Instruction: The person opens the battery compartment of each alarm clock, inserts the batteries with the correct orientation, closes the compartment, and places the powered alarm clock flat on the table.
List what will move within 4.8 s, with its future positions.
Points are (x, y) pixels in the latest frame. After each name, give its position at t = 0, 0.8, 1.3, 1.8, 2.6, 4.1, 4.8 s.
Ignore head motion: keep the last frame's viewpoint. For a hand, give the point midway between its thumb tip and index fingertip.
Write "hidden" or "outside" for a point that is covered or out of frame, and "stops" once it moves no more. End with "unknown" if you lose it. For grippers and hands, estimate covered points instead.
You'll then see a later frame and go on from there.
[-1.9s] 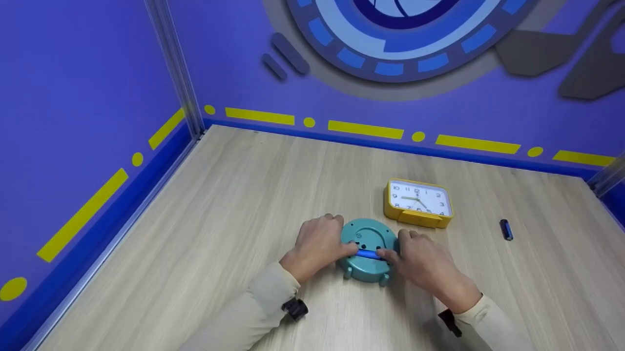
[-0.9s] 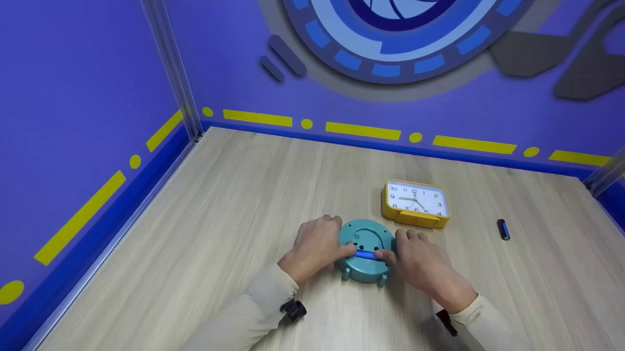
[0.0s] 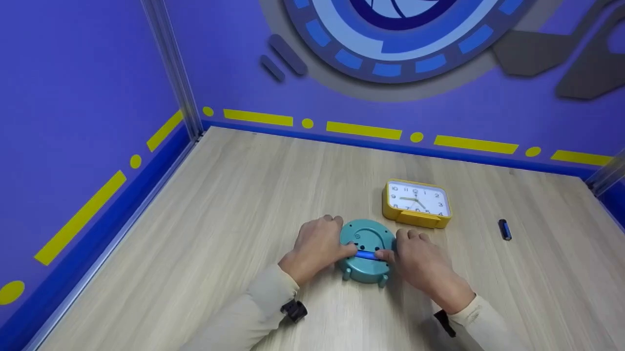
teal battery cover: hidden hidden hidden hidden (414, 258) (404, 244) (379, 249)
right hand: (391, 251) (391, 249) (392, 248) (393, 252) (423, 255) (412, 251) (389, 255)

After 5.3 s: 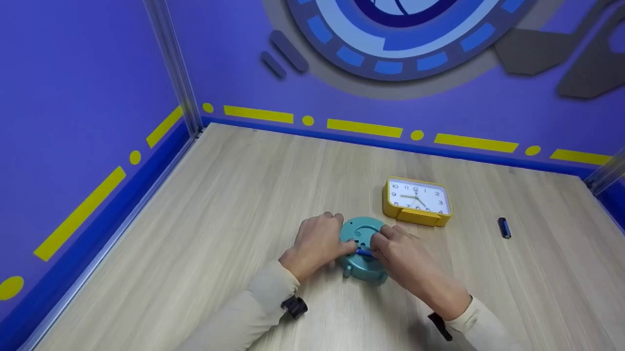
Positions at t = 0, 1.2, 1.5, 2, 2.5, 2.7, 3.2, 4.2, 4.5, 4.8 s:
right hand: (377, 254) (370, 254) (370, 255) (375, 247) (385, 243) (385, 244) (384, 245) (390, 236) (391, 242) (392, 243)

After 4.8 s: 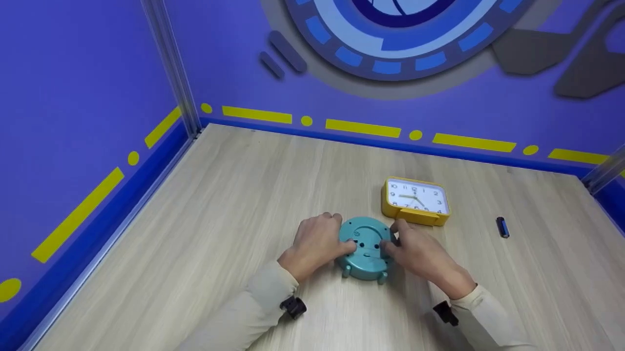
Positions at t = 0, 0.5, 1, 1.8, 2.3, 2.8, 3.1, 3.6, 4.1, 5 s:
round teal alarm clock: (366, 249) (366, 247) (369, 246) (372, 242) (373, 241) (376, 242) (378, 243) (388, 244) (394, 246) (388, 242)
left hand: (346, 242) (348, 238) (345, 242) (351, 228) (356, 223) (363, 224) (367, 224) (375, 227) (381, 235) (369, 241)
right hand: (390, 243) (392, 242) (395, 242) (382, 228) (383, 226) (384, 225) (384, 223) (392, 221) (393, 223) (407, 223)

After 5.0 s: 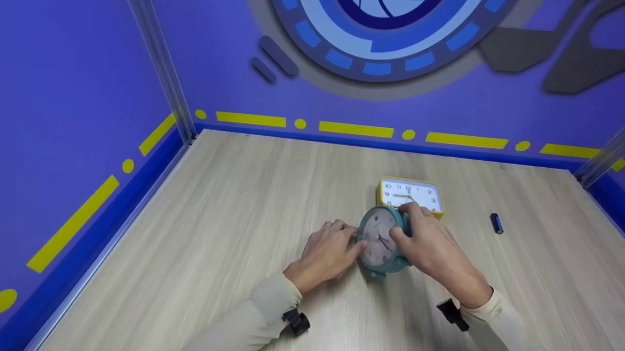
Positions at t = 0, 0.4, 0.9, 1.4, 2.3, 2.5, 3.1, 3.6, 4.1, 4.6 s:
round teal alarm clock: (383, 241) (385, 242) (386, 244) (385, 246) (378, 250) (377, 251) (375, 253) (375, 252) (369, 249) (353, 236)
left hand: (364, 241) (364, 253) (365, 259) (364, 258) (357, 250) (355, 247) (354, 246) (352, 245) (348, 242) (335, 231)
right hand: (400, 221) (407, 228) (408, 234) (409, 240) (403, 251) (401, 255) (402, 250) (404, 252) (395, 247) (379, 236)

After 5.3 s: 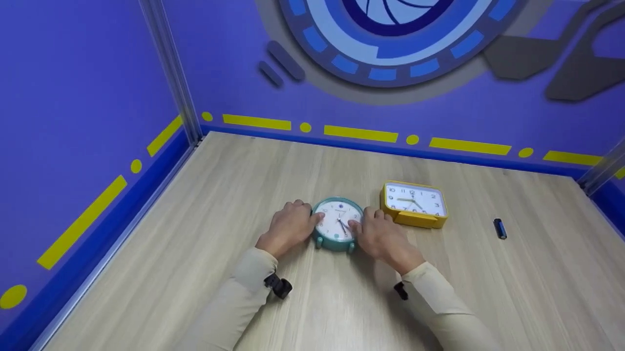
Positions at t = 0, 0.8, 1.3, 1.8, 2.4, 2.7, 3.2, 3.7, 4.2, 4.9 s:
round teal alarm clock: (338, 222) (323, 205) (316, 197) (316, 196) (320, 194) stops
left hand: (320, 217) (306, 200) (300, 193) (297, 191) (298, 192) (298, 192) (298, 193) (298, 184) (337, 182) (374, 191)
right hand: (363, 221) (347, 203) (340, 195) (338, 193) (340, 194) (339, 199) (342, 208) (352, 205) (386, 197) (439, 200)

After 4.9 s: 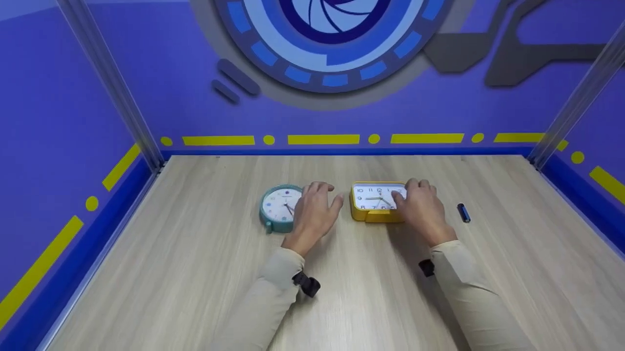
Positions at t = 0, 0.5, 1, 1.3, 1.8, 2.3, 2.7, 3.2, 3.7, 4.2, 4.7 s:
rectangular yellow alarm clock: (381, 202) (381, 202) (380, 202) (380, 201) (380, 202) (381, 203) (381, 205) (380, 211) (380, 221) (380, 231) (378, 241)
left hand: (341, 195) (352, 199) (358, 201) (358, 201) (358, 202) (358, 203) (357, 206) (357, 212) (355, 221) (352, 231) (350, 242)
right hand: (404, 194) (412, 197) (413, 200) (414, 201) (415, 201) (415, 202) (415, 206) (415, 212) (417, 223) (416, 231) (416, 240)

